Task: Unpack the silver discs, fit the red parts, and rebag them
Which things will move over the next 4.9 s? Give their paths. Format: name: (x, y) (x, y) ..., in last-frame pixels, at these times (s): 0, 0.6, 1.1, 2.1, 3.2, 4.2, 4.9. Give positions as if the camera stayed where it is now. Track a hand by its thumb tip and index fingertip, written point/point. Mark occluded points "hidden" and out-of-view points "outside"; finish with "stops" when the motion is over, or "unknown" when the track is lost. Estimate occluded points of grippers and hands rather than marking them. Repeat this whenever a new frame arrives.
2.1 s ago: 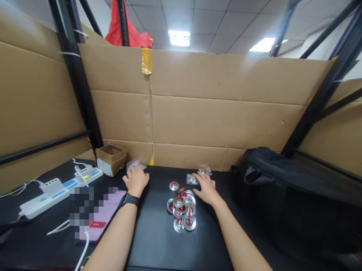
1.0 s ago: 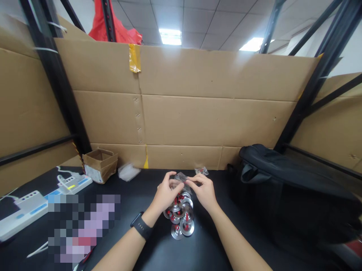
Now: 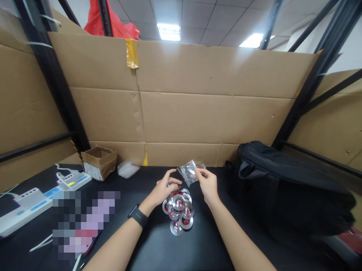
clear plastic bag: (189, 172) (180, 177) (189, 173) (129, 167) (119, 169) (136, 168) hidden
clear plastic bag: (201, 166) (201, 166) (201, 166) (201, 166) (201, 166) (199, 168) (190, 174)
stack of empty clear bags: (128, 169) (128, 169) (128, 169) (127, 169) (117, 172) (136, 171) (138, 172)
silver disc: (200, 168) (200, 168) (200, 168) (200, 168) (200, 168) (200, 169) (191, 175)
left hand: (177, 184)/(177, 171) (175, 179)/(177, 178) (185, 194)/(192, 183) (133, 175)/(136, 169) (129, 174)/(122, 174) (151, 177)/(146, 168) (172, 180)/(179, 175)
right hand: (196, 170)/(194, 172) (185, 178)/(191, 170) (189, 175)/(193, 170) (185, 177)/(184, 177) (182, 185)/(181, 183) (202, 178)/(200, 172) (195, 179)/(192, 174)

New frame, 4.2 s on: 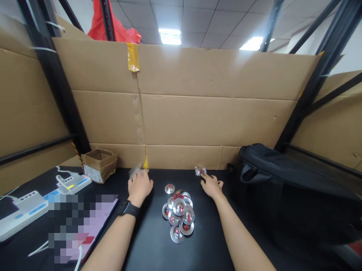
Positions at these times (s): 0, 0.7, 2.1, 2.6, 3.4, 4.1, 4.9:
clear plastic bag: (200, 172) (191, 178) (185, 187) (184, 184) (187, 193) (183, 192) (188, 185)
silver disc: (201, 172) (192, 179) (185, 187) (184, 183) (187, 189) (183, 191) (186, 199)
left hand: (151, 180)/(146, 171) (173, 183)/(179, 179) (185, 189)/(185, 182) (184, 182)/(184, 180) (183, 181)/(185, 182) (182, 181)/(183, 180) (183, 183)/(184, 183)
right hand: (203, 181)/(201, 175) (196, 183)/(193, 177) (189, 187)/(187, 181) (186, 179)/(187, 178) (191, 189)/(191, 181) (185, 194)/(185, 185) (194, 175)/(197, 175)

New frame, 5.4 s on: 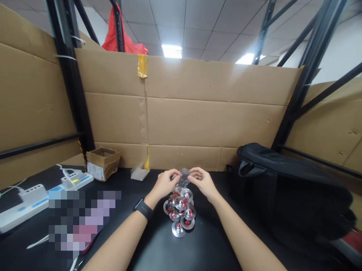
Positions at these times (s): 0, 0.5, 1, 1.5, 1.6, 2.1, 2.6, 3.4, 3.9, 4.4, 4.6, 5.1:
clear plastic bag: (183, 178) (184, 178) (189, 177) (190, 172) (190, 173) (190, 171) (186, 174) (138, 168) (137, 170) (137, 170) (137, 170) hidden
left hand: (180, 177)/(182, 177) (176, 176)/(182, 172) (174, 180)/(182, 174) (183, 183)/(189, 180) (181, 182)/(186, 181) (181, 179)/(186, 175) (179, 178)/(183, 174) (149, 174)/(146, 170) (146, 180)/(141, 176) (145, 180)/(141, 178) (146, 179)/(140, 177) (165, 180)/(170, 174)
right hand: (188, 178)/(190, 174) (191, 176)/(194, 177) (194, 179)/(197, 169) (191, 178)/(198, 169) (191, 178)/(197, 169) (191, 175)/(197, 168) (188, 177)/(191, 169) (192, 179)/(194, 170) (191, 180)/(192, 171) (191, 181)/(191, 172) (191, 181)/(192, 172) (197, 186)/(196, 177)

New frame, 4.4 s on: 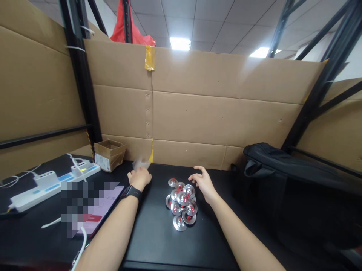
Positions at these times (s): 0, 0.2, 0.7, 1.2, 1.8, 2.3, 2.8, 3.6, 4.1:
silver disc: hidden hidden hidden hidden (192, 192) (197, 179) (188, 175) (188, 177) (197, 177)
small red pin: hidden hidden hidden hidden hidden (198, 179) (191, 178) (186, 176) (167, 167)
left hand: (149, 173)/(145, 171) (149, 173)/(144, 170) (168, 175)/(173, 169) (168, 178)/(170, 172) (167, 176)/(170, 175) (180, 175)/(183, 175) (187, 175)/(189, 175) (184, 175)/(185, 175) (165, 166)/(165, 167)
right hand: (194, 177)/(195, 169) (194, 177)/(195, 169) (200, 183)/(199, 174) (199, 184)/(199, 177) (193, 191)/(194, 191) (200, 175)/(199, 178) (190, 173)/(188, 178) (187, 186)/(188, 172) (195, 182)/(196, 173)

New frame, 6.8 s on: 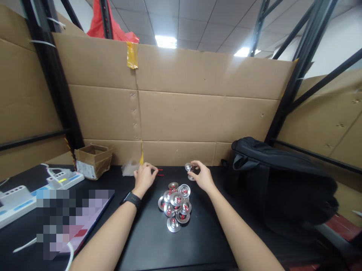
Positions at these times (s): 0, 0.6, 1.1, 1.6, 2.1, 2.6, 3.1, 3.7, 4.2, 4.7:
silver disc: (184, 191) (184, 191) (184, 191) (184, 191) (184, 191) (184, 191) (183, 190) (182, 179) (179, 175) (182, 174)
silver disc: (189, 168) (192, 177) (192, 177) hidden hidden hidden hidden hidden hidden hidden
silver disc: (173, 186) (173, 186) (174, 186) (176, 174) (180, 174) (192, 177) hidden hidden hidden hidden
small red pin: hidden hidden hidden (177, 174) (172, 172) (161, 175) hidden hidden hidden hidden
small red pin: (184, 192) (184, 192) (184, 192) (184, 192) (184, 192) (184, 192) (184, 191) (183, 179) (178, 175) (175, 173)
left hand: (157, 170)/(157, 171) (166, 176)/(167, 177) (175, 185)/(175, 188) (171, 174)/(174, 173) (168, 169)/(169, 170) (159, 173)/(157, 175) (159, 171)/(161, 170) (181, 181)/(183, 179) (177, 174)/(178, 175) (172, 169)/(172, 171)
right hand: (190, 173)/(191, 164) (193, 180)/(192, 177) (193, 178)/(192, 176) (176, 183)/(176, 168) (181, 181)/(180, 167) (194, 179)/(192, 175) (187, 190)/(189, 188) (185, 176)/(184, 181) (177, 182)/(181, 180) (178, 183)/(180, 170)

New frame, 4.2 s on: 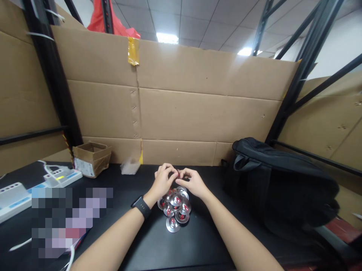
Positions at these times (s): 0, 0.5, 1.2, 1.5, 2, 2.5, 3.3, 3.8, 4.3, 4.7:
silver disc: (175, 200) (175, 200) (175, 200) (175, 200) (175, 199) (178, 177) (182, 176) (192, 176) stops
silver disc: (179, 175) (182, 174) (192, 177) (191, 176) hidden hidden hidden hidden hidden hidden
small red pin: (178, 174) (175, 172) (160, 174) hidden hidden hidden hidden hidden hidden hidden
small red pin: hidden (175, 200) (175, 200) (175, 200) (175, 200) (178, 177) (172, 175) (162, 175) hidden hidden
left hand: (177, 173)/(177, 175) (172, 168)/(172, 170) (156, 171)/(157, 172) (171, 182)/(168, 184) (166, 173)/(165, 176) (178, 179)/(178, 178) (170, 174)/(170, 176) (160, 174)/(158, 176) (176, 203)/(177, 198) (177, 199)/(176, 199)
right hand: (177, 181)/(181, 179) (177, 182)/(180, 169) (192, 180)/(192, 174) (190, 180)/(188, 173) (178, 198)/(177, 197) (181, 174)/(181, 174) (181, 182)/(181, 171) (192, 179)/(191, 175) (192, 181)/(188, 176) (194, 182)/(189, 175)

